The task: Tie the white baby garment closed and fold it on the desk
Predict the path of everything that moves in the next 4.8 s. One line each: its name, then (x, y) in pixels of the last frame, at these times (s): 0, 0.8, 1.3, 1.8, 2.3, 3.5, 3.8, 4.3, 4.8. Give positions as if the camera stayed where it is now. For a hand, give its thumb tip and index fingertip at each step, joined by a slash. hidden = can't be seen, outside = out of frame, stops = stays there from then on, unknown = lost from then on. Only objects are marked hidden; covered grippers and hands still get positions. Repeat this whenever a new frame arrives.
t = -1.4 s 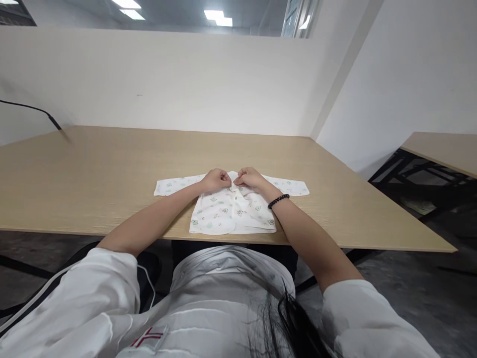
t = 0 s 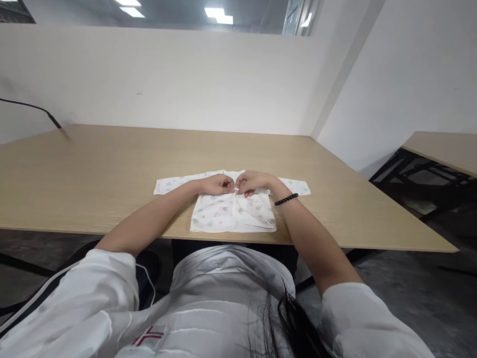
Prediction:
left hand: (236, 194)/(230, 193) (231, 186)/(225, 190) (229, 187)/(229, 184) (227, 189)/(225, 184) (233, 201)/(231, 199) (231, 204)/(224, 200) (231, 200)/(223, 201) (228, 202)/(224, 198) (226, 200)/(233, 195)
right hand: (238, 198)/(238, 192) (234, 189)/(237, 189) (236, 189)/(239, 188) (228, 195)/(242, 191) (241, 198)/(243, 195) (232, 203)/(238, 197) (232, 203)/(237, 199) (235, 200)/(244, 193) (239, 215)/(238, 219)

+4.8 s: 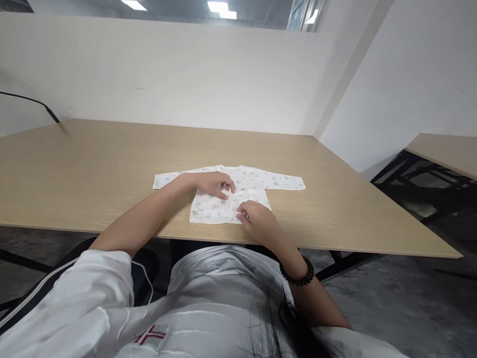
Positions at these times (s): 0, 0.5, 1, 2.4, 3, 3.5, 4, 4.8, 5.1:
white patterned baby shirt: (231, 197) (231, 194) (229, 195) (241, 198) (236, 197) (237, 196) (233, 197) (233, 199) (234, 206)
left hand: (227, 200)/(233, 195) (200, 176)/(193, 175) (178, 172)/(177, 168) (158, 193)/(147, 188) (160, 199)/(156, 208) (239, 213)/(237, 191) (215, 238)/(219, 215) (200, 240)/(207, 211) (195, 241)/(205, 230)
right hand: (239, 216)/(238, 219) (276, 176)/(276, 174) (293, 181)/(291, 177) (309, 182)/(319, 179) (259, 216)/(253, 206) (260, 211)/(256, 201) (261, 223)/(257, 210) (256, 230)/(251, 214) (276, 267)/(266, 221)

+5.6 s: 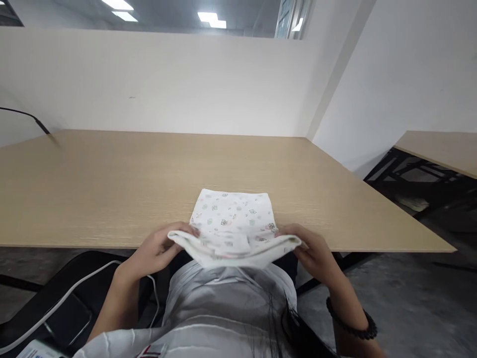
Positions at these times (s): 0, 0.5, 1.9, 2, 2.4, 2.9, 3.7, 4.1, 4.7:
white patterned baby shirt: (233, 228) (235, 208) (237, 210) (236, 211) (237, 210) (236, 211) (233, 230) (236, 328) (241, 333)
left hand: (189, 239)/(195, 237) (198, 203)/(188, 188) (202, 213)/(205, 206) (201, 214)/(204, 206) (239, 240)/(233, 207) (229, 234)/(221, 199) (190, 246)/(204, 242) outside/(187, 356) (236, 313)/(245, 315)
right hand: (285, 239)/(278, 238) (278, 209)/(290, 195) (278, 213)/(270, 214) (278, 213)/(270, 215) (252, 229)/(252, 207) (260, 225)/(268, 199) (274, 246)/(265, 240) outside/(291, 357) (245, 307)/(247, 308)

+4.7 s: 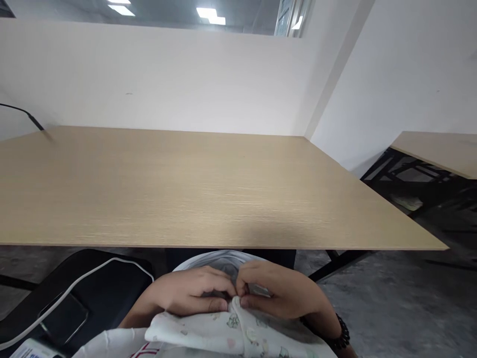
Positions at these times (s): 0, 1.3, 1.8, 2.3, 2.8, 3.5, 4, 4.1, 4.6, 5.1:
white patterned baby shirt: (237, 330) (236, 294) (231, 304) (231, 299) (220, 299) (234, 295) (241, 296) (241, 296) (242, 302) (251, 309)
left hand: (232, 311)/(242, 312) (235, 276)/(242, 272) (238, 291)/(240, 280) (234, 276)/(222, 271) (223, 286)/(225, 299) (237, 301)/(237, 297) (244, 297)/(239, 290) (245, 296)/(240, 288) (242, 300)/(250, 297) (246, 319)/(245, 319)
right hand: (242, 305)/(244, 306) (249, 252)/(246, 259) (241, 293)/(234, 294) (248, 299)/(240, 292) (253, 288)/(240, 291) (247, 301)/(248, 296) (247, 275)/(255, 272) (247, 275)/(254, 271) (254, 311)/(263, 313) outside

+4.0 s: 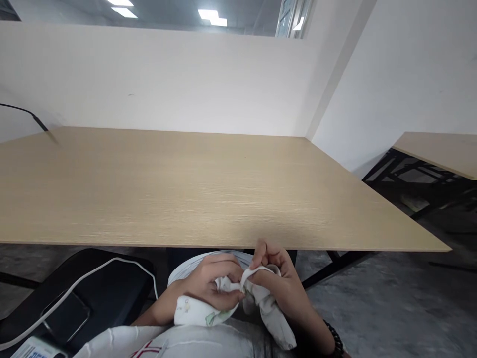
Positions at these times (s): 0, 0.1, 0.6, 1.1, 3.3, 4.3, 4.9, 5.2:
white patterned baby shirt: (241, 295) (242, 296) (242, 302) (252, 309) (235, 200) (233, 201) stops
left hand: (245, 297)/(239, 290) (246, 296)/(241, 288) (243, 300)/(251, 297) (246, 318)/(246, 319) (194, 158)/(186, 164) (225, 182)/(230, 181) stops
right hand: (248, 275)/(255, 272) (247, 275)/(255, 271) (254, 311)/(263, 313) outside (276, 164)/(282, 167) (232, 184)/(235, 183) stops

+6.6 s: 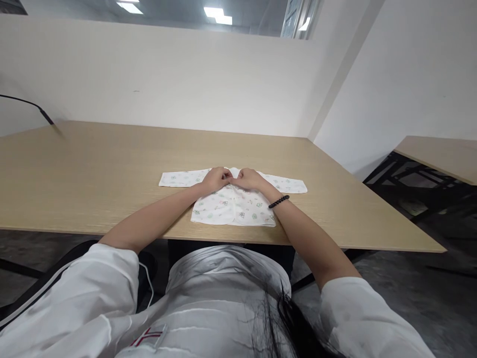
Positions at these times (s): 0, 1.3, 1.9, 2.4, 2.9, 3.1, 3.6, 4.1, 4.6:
left hand: (232, 181)/(231, 182) (234, 193)/(229, 193) (232, 191)/(229, 188) (228, 193)/(224, 195) (235, 206)/(232, 204) (235, 204)/(231, 203) (233, 204)/(228, 201) (234, 201)/(228, 201) (231, 195)/(228, 193)
right hand: (231, 183)/(239, 187) (237, 193)/(237, 192) (236, 193)/(245, 188) (227, 206)/(241, 205) (239, 204)/(242, 202) (241, 204)/(244, 202) (237, 204)/(238, 201) (236, 205)/(237, 202) (238, 190)/(246, 188)

